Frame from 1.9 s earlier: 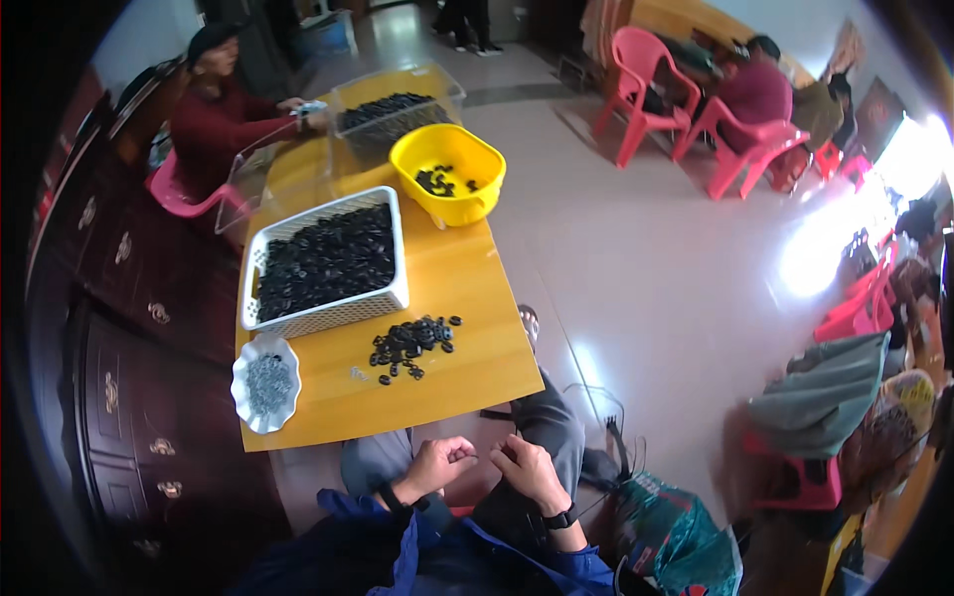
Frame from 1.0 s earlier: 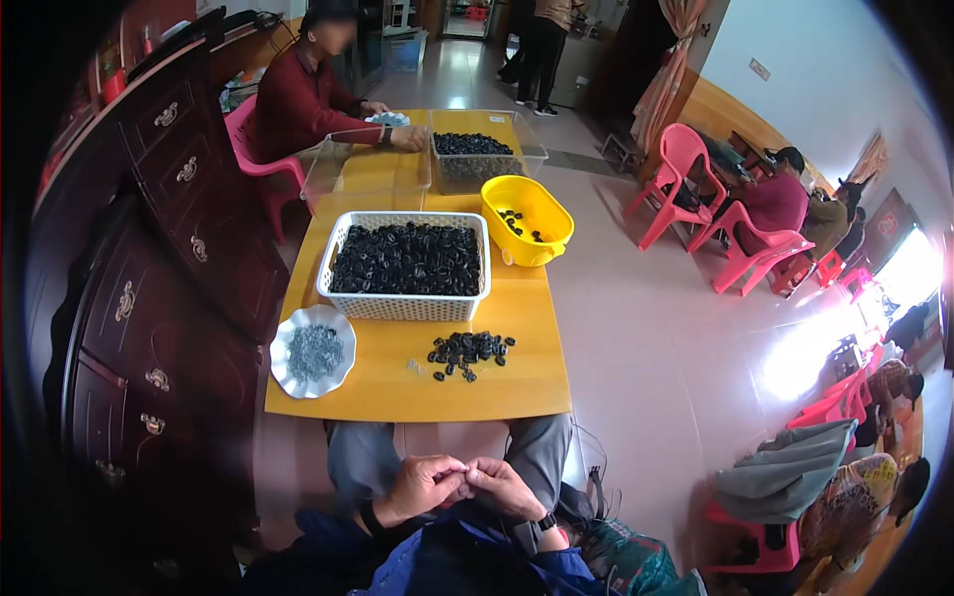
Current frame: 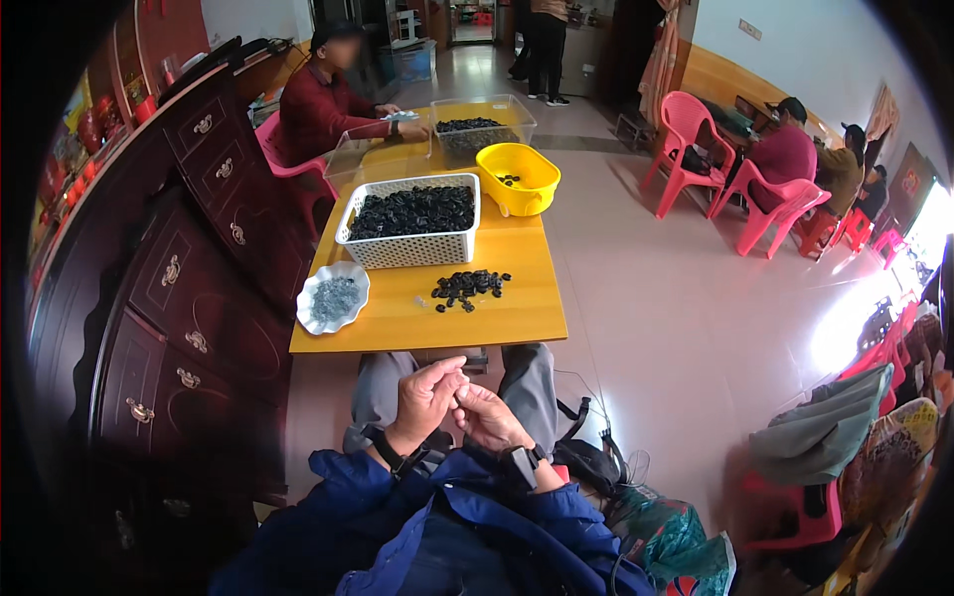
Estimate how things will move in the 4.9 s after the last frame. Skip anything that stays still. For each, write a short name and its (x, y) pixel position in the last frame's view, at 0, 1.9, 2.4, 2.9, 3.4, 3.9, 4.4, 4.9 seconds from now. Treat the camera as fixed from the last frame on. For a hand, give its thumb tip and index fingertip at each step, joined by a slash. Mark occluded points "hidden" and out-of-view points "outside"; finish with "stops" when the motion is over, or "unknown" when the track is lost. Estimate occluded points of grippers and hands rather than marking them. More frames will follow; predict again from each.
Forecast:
small black oval plastic piece: (440, 308) (440, 308) (440, 308) (440, 308) (441, 304) (450, 329) (467, 380) (455, 376)
left hand: (459, 377)/(463, 362) (452, 372)/(453, 376) (451, 373)/(451, 378) (446, 347)/(450, 347) (437, 308)/(438, 301) (450, 334)/(449, 328) (464, 383)/(464, 382) (461, 381)/(455, 378)
right hand: (464, 390)/(454, 395) (465, 376)/(461, 375) (461, 379)/(459, 379) (469, 374)/(466, 371) (471, 373)/(470, 369) (477, 370)/(476, 366) (481, 368)/(479, 362) (471, 376)/(473, 375)

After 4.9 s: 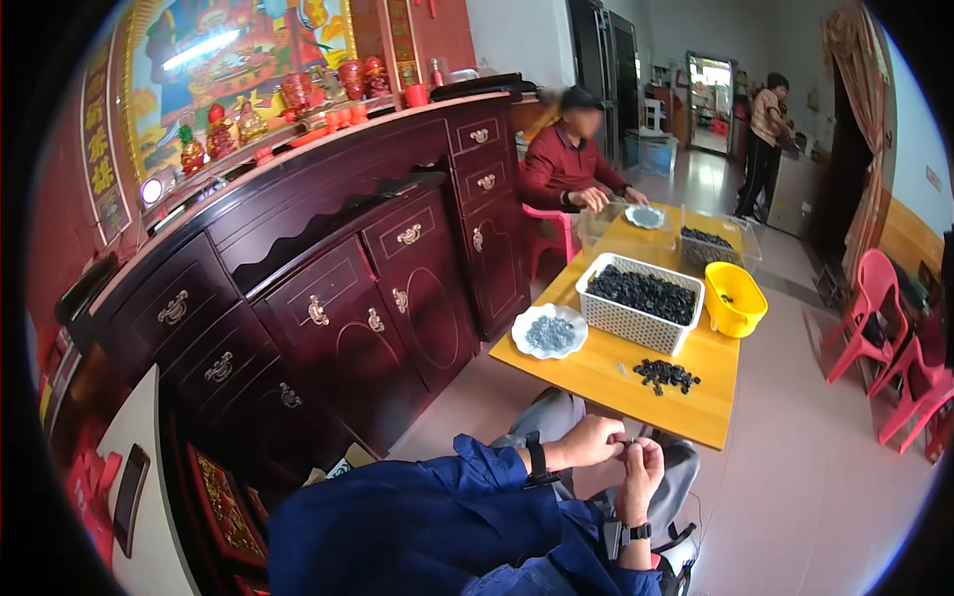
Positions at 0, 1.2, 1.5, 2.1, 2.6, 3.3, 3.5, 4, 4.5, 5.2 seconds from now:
small black oval plastic piece: (622, 440) (577, 436) (562, 435) (573, 443) (572, 438) (584, 445) (583, 445) (584, 448) (571, 428) (578, 439)
left hand: (624, 446)/(620, 441) (553, 421)/(559, 409) (558, 441)/(564, 433) (564, 442)/(570, 434) (565, 435)/(574, 434) (572, 451)/(586, 437) (570, 452)/(585, 438) (571, 455)/(584, 441) (561, 429)/(572, 425) (570, 438)/(574, 435)
right hand: (635, 445)/(637, 445) (594, 453)/(595, 452) (597, 453)/(598, 449) (584, 455)/(584, 452) (598, 452)/(598, 446) stops

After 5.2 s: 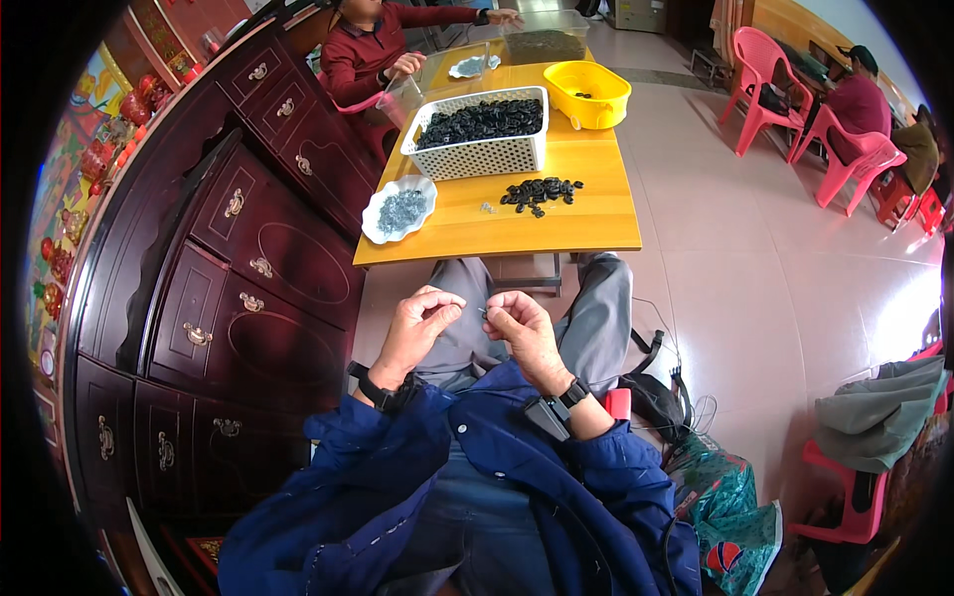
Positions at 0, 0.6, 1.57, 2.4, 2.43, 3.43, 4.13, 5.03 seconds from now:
small black oval plastic piece: (459, 307) (466, 315) (471, 315) (473, 325) (473, 326) (518, 272) (579, 196) (585, 199)
small translucent insert: (481, 314) (478, 318) (477, 316) (474, 325) (475, 326) (518, 272) (579, 196) (585, 199)
left hand: (458, 308)/(461, 302) (467, 324)/(470, 306) (470, 325)/(472, 307) (478, 341)/(488, 317) (480, 341)/(489, 316) (507, 283)/(516, 271) (420, 260)/(425, 261) (149, 421)/(132, 424)

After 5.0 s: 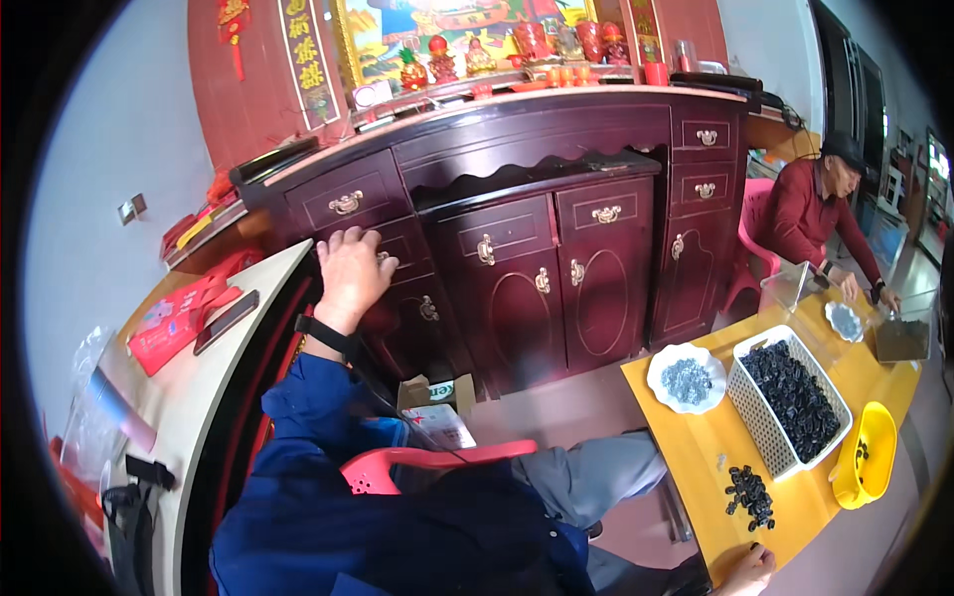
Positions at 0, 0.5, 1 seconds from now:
left hand: (391, 260)/(378, 243) (283, 314)/(264, 294) (278, 269)/(279, 270)
right hand: (764, 544)/(758, 554) (759, 548)/(757, 555) (772, 553)/(776, 561)

